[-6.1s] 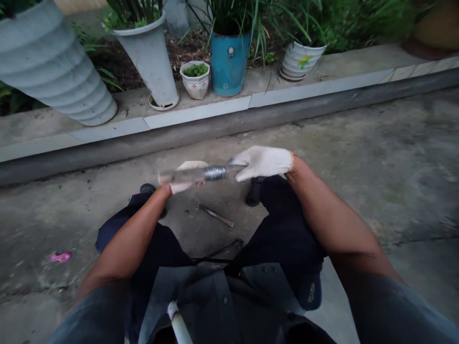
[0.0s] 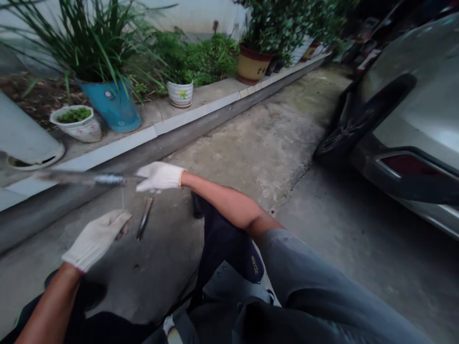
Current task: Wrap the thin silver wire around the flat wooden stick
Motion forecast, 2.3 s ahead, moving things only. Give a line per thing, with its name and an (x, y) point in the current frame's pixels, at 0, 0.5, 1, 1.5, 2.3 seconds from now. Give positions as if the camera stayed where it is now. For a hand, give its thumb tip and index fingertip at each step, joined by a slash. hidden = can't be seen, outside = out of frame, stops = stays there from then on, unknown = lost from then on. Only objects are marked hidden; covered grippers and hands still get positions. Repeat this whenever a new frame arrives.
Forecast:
flat wooden stick with wire coil: (159, 213) (160, 214) (125, 180) (151, 238) (155, 237)
thin silver wire: (143, 214) (142, 216) (128, 193) (141, 221) (141, 220)

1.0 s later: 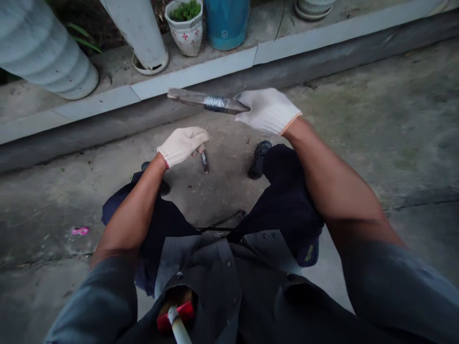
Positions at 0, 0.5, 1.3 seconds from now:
flat wooden stick with wire coil: (211, 102) (216, 170) (220, 172)
thin silver wire: (211, 118) (213, 151) (214, 150)
right hand: (238, 117)/(239, 114) (245, 163)/(245, 161) (248, 163)/(247, 162)

